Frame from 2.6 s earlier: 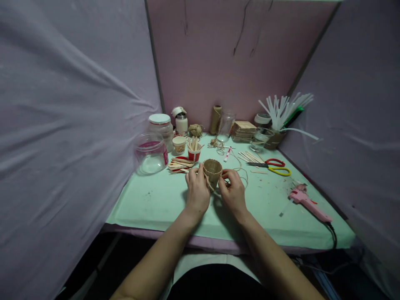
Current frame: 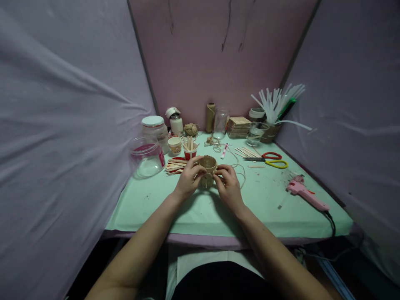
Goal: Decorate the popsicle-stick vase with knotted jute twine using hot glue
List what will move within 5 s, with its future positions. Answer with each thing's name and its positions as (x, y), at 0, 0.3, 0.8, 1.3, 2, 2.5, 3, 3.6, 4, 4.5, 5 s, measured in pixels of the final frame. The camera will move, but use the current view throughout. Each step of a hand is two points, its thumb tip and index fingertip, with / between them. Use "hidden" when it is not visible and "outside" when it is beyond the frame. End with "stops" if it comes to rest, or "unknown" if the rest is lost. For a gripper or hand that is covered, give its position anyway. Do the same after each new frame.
knotted jute twine: (210, 175) (211, 174) (211, 173) (212, 172) (211, 169) (216, 168) (218, 165) (228, 166) (245, 167) (238, 173) (236, 178)
left hand: (204, 172)/(206, 173) (205, 172)/(208, 173) (207, 172)/(209, 172) (207, 172)/(209, 171) (209, 170)/(210, 170) (210, 171)/(210, 169) (208, 168)/(210, 162) (229, 162)/(231, 160) (243, 160)/(245, 159) (241, 165)/(239, 166) (236, 172)/(236, 172)
right hand: (216, 174)/(213, 176) (215, 174)/(212, 175) (214, 175)/(211, 174) (214, 175)/(210, 173) (213, 172)/(210, 171) (219, 170)/(217, 173) (222, 167)/(219, 170) (232, 162)/(228, 164) (249, 160)/(243, 163) (247, 166)/(244, 171) (246, 171)/(243, 173)

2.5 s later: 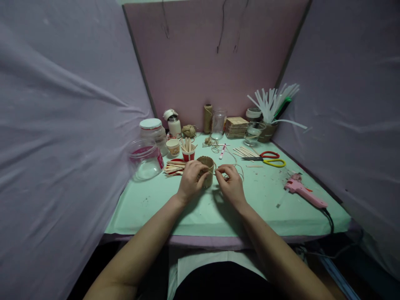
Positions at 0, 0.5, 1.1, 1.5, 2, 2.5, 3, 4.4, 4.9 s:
knotted jute twine: (214, 169) (216, 166) (227, 167) (242, 167) (236, 174) (235, 178) (237, 179) stops
left hand: (209, 172)/(209, 170) (206, 169)/(209, 163) (227, 162)/(229, 160) (240, 160)/(243, 159) (239, 166)/(237, 166) (234, 172)/(235, 172) (235, 175)/(237, 177) (234, 178)/(236, 180) (236, 179)/(238, 181)
right hand: (218, 171)/(216, 174) (220, 167)/(218, 170) (230, 162)/(227, 164) (246, 160)/(241, 163) (244, 166)/(242, 171) (244, 170)/(241, 173) (241, 176)/(240, 180) stops

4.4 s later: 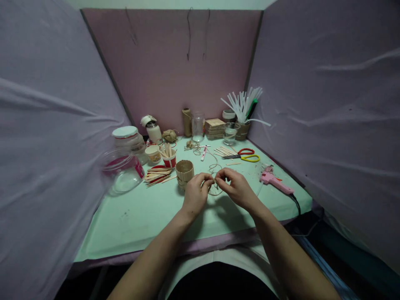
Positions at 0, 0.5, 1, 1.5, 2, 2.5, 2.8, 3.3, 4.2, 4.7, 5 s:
knotted jute twine: (215, 182) (215, 183) (214, 183) (211, 183) (211, 185) (212, 187) (211, 187) (211, 188) (211, 190) stops

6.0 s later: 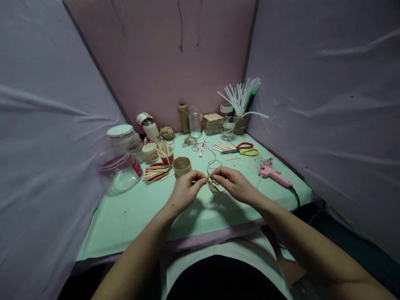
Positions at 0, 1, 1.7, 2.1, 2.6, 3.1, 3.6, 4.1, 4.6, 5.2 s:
knotted jute twine: (212, 186) (214, 186) (212, 187) (213, 191) (213, 189) (212, 191) (213, 197) (215, 193) (215, 196) (214, 190)
left hand: (207, 179)/(206, 181) (210, 180)/(208, 182) (209, 179)/(209, 182) (212, 188)/(211, 191) (212, 183)/(209, 186) (211, 185)/(209, 189) (210, 186)/(207, 187) (211, 182)/(210, 183) (212, 185)/(210, 186) (212, 179)/(209, 182)
right hand: (212, 176)/(210, 179) (211, 177)/(212, 183) (212, 180)/(212, 184) (212, 187)/(214, 191) (212, 181)/(212, 186) (213, 186)/(213, 189) (210, 184)/(211, 189) (213, 181)/(211, 184) (214, 181)/(214, 186) (213, 177)/(213, 180)

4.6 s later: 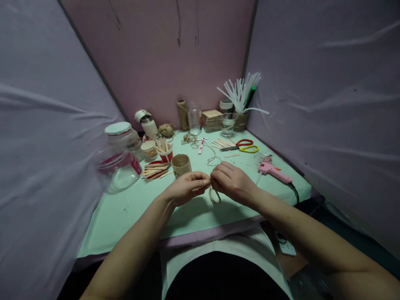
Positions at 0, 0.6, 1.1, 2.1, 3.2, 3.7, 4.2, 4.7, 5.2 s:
knotted jute twine: (214, 193) (213, 187) (212, 187) (215, 191) (215, 189) (214, 187) (215, 183) stops
red and yellow scissors: (239, 147) (239, 147) (239, 147) (239, 147) (239, 147) (239, 145) (260, 187) (244, 217) (252, 218)
left hand: (211, 182)/(209, 183) (211, 176)/(209, 179) (209, 176)/(207, 179) (209, 176)/(206, 179) (212, 175)/(209, 179) (208, 171)/(205, 175) (206, 171)/(204, 174) (206, 175)/(204, 177) (206, 178)/(207, 178)
right hand: (213, 178)/(213, 184) (213, 175)/(213, 177) (211, 182)/(213, 186) (211, 182)/(214, 185) (229, 153)/(228, 155) (243, 147)/(243, 143) (253, 201)/(247, 205) (239, 218)/(241, 233) (246, 218)/(244, 236)

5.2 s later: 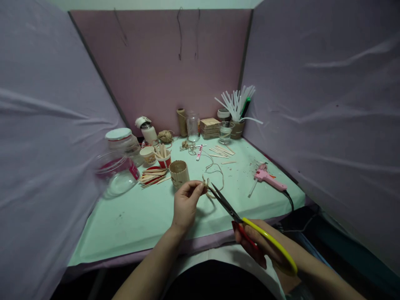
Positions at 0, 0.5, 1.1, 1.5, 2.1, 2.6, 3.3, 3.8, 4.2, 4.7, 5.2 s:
knotted jute twine: (209, 190) (211, 188) (213, 194) (213, 195) (213, 196) (208, 194) (208, 193) (207, 192) (206, 201) (207, 192) (206, 195)
red and yellow scissors: (241, 222) (245, 220) (242, 219) (240, 220) (236, 217) (238, 153) (232, 151) stops
left hand: (203, 184)/(203, 185) (207, 186)/(206, 189) (207, 187)/(208, 189) (209, 186)/(208, 190) (211, 189)/(210, 193) (202, 182)/(201, 184) (202, 184)/(202, 187) (208, 190)/(205, 193) (207, 201)/(206, 203) (204, 186)/(204, 192) (205, 194)/(203, 192)
right hand: (239, 224)/(239, 243) (243, 223)/(239, 242) (236, 226)/(243, 239) (233, 225)/(241, 240) (227, 219)/(237, 237) (236, 161)/(242, 163) (218, 164)/(217, 166) (209, 193)/(211, 196) (208, 201)/(210, 205) (210, 198)/(213, 202) (207, 198)/(209, 201)

